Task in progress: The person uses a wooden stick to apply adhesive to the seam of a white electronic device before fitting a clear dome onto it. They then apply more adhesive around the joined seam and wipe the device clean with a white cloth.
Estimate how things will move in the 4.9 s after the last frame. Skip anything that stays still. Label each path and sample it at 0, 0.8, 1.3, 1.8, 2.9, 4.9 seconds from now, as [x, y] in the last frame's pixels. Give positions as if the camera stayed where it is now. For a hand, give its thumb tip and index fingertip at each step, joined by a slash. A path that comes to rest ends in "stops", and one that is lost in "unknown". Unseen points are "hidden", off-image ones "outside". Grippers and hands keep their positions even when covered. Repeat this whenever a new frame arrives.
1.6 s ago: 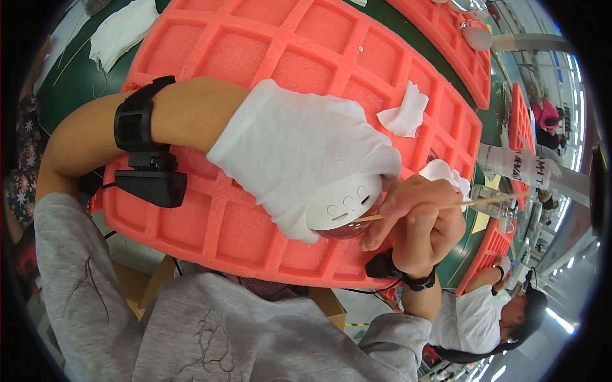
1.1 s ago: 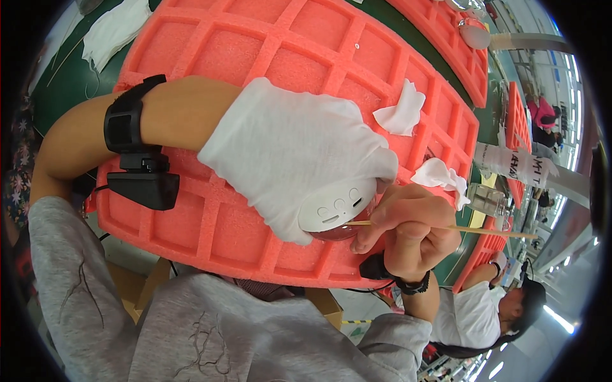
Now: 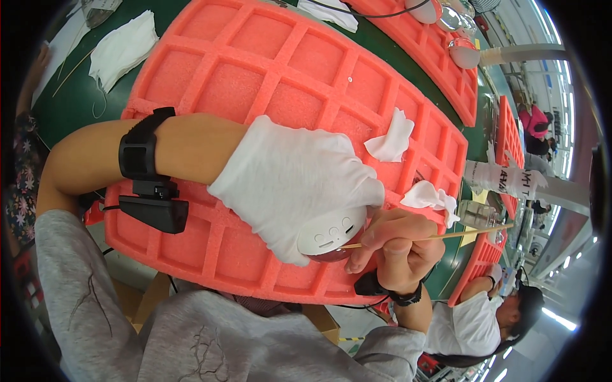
white round device with clear dome: [332, 231] [333, 226] [331, 223] [328, 215] [325, 217] [321, 211]
thin wooden stick: [427, 238] [368, 306] [347, 305] [349, 281] [360, 248] [426, 163]
left hand: [322, 240]/[328, 217] [300, 258]/[334, 219] [298, 255]/[341, 211] [299, 251]/[349, 206] [299, 246]/[346, 203] [289, 211]/[310, 207]
right hand: [402, 241]/[374, 238] [362, 260]/[354, 245] [354, 262]/[352, 240] [355, 248]/[346, 224] [350, 253]/[329, 223] [424, 193]/[387, 185]

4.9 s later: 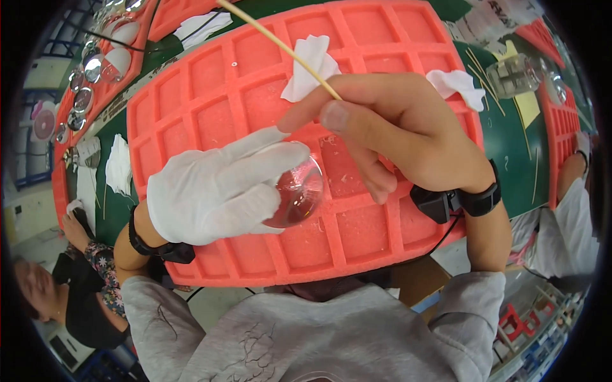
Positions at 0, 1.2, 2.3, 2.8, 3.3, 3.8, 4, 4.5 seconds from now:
white round device with clear dome: [285, 186] [282, 189] [289, 184] [314, 189] [319, 204] [321, 205] [322, 208] [327, 200]
thin wooden stick: [311, 72] [304, 76] [363, 27] [333, 193] [348, 226] [356, 171] [362, 165] [359, 149]
left hand: [262, 201]/[255, 193] [271, 227]/[260, 193] [281, 224]/[287, 175] [308, 223]/[320, 161] [317, 195]/[305, 175] [312, 198]/[308, 178] [315, 200]/[320, 168] [317, 206]/[315, 166]
right hand: [336, 102]/[295, 127] [332, 111]/[304, 142] [367, 68]/[316, 89] [346, 188]/[316, 175] [358, 196]/[346, 189] [348, 194]/[339, 181] [351, 197]/[340, 185] [335, 233]/[346, 234]

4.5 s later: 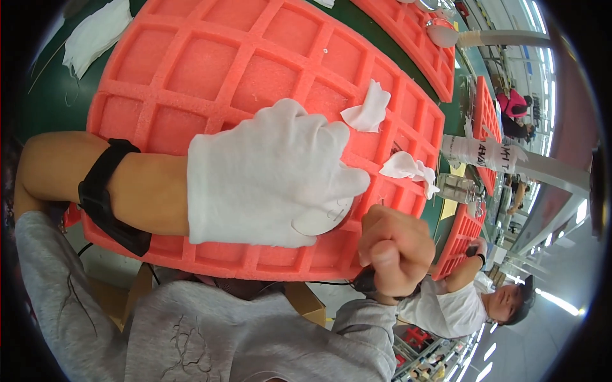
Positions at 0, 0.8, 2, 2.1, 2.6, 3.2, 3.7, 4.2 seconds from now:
white round device with clear dome: [323, 212] [302, 204] [299, 203] [300, 201] [297, 209] [299, 205] [294, 208] [293, 205]
thin wooden stick: [390, 194] [406, 178] [405, 177] [407, 176] [414, 193] [417, 194] [408, 223] [413, 197]
left hand: [306, 212]/[330, 181] [292, 224]/[337, 182] [301, 208]/[331, 180] [303, 208]/[334, 180] [302, 206]/[333, 177] [303, 212]/[336, 180] [305, 208]/[332, 177] [299, 212]/[328, 178]
right hand: [366, 246]/[356, 248] [395, 175]/[357, 192] [398, 177]/[356, 194] [403, 175]/[362, 190] [392, 195]/[362, 199] [400, 185]/[367, 191] [361, 219]/[338, 210] [398, 191]/[357, 188]

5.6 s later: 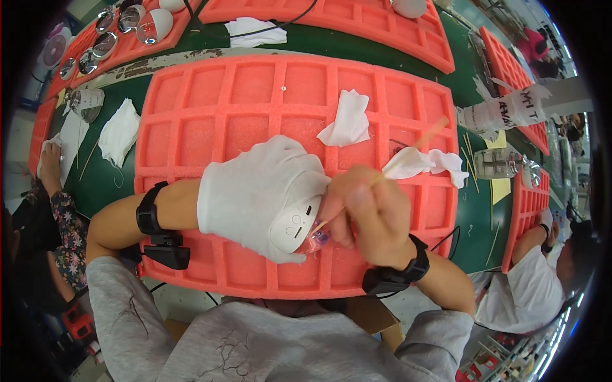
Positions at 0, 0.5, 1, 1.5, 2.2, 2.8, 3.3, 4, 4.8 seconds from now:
white round device with clear dome: [298, 225] [305, 226] [296, 217] [322, 210] hidden hidden [339, 212] [325, 207] [329, 202]
thin wooden stick: [381, 176] [418, 134] [403, 163] [429, 176] [388, 126] [354, 92] [351, 90] stops
left hand: [298, 243]/[320, 198] [294, 256]/[326, 214] [284, 247]/[299, 217] [314, 232]/[312, 213] [334, 213]/[331, 199] [315, 234]/[330, 204] [312, 240]/[337, 210] [305, 236]/[353, 182] [305, 240]/[351, 178]
right hand: [346, 200]/[326, 218] [409, 136]/[395, 103] [405, 138]/[399, 87] [404, 162]/[361, 152] [424, 85]/[383, 115] [350, 104]/[339, 125] [351, 107]/[339, 128] [348, 105]/[337, 128] [344, 102]/[337, 125]

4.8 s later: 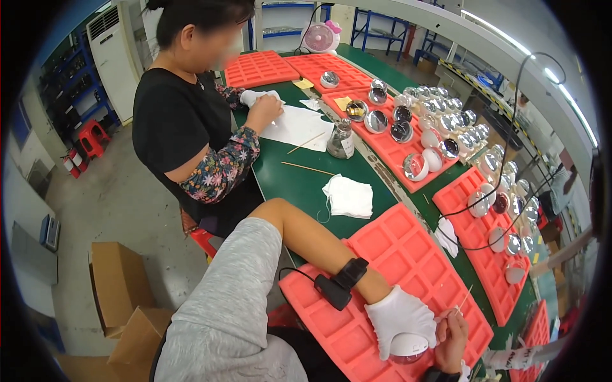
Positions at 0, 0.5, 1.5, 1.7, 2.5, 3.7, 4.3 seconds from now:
white round device with clear dome: [408, 348] [407, 346] [409, 344] [408, 345] [413, 348] [411, 344] [417, 338]
thin wooden stick: [459, 306] [461, 304] [473, 265] [475, 257] [510, 251] hidden hidden
left hand: [378, 356]/[425, 344] [384, 360]/[421, 357] [384, 357]/[420, 354] [383, 357]/[422, 354] [387, 361]/[431, 354] [388, 360]/[430, 352] [391, 351]/[427, 345]
right hand: [454, 309]/[442, 317] [456, 310]/[442, 318] [531, 273]/[516, 284] [471, 261]/[459, 274] [502, 251]/[496, 261] [502, 267]/[495, 266] unknown

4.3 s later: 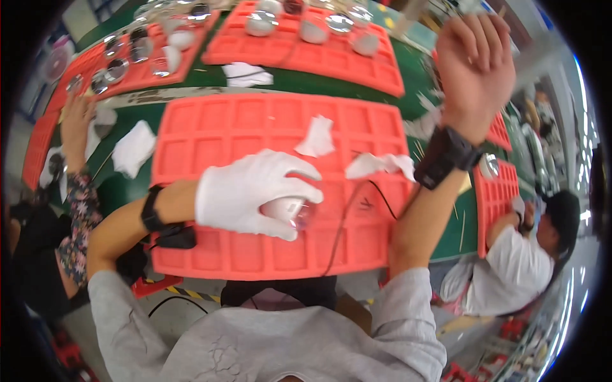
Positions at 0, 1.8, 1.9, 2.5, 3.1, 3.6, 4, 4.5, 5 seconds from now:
white round device with clear dome: [288, 209] [286, 219] [286, 219] [293, 231] [298, 220] [296, 222] [302, 223] [295, 212] [294, 215]
thin wooden stick: hidden hidden hidden [378, 131] [366, 153] [356, 152] [356, 145] [350, 168] [357, 187]
left hand: [288, 236]/[316, 199] [344, 275]/[345, 271] [350, 287]/[354, 281] [302, 248]/[318, 219] [328, 211]/[331, 209] [319, 210]/[328, 210] [317, 216]/[324, 211] [299, 236]/[308, 202] [305, 235]/[310, 201]
right hand: [506, 24]/[511, 43] [578, 113]/[558, 76] [564, 132]/[557, 98] [382, 127]/[368, 136] [366, 146]/[366, 165] [358, 150]/[351, 166] [380, 116]/[370, 149] [385, 137]/[361, 176] [394, 168]/[355, 204]

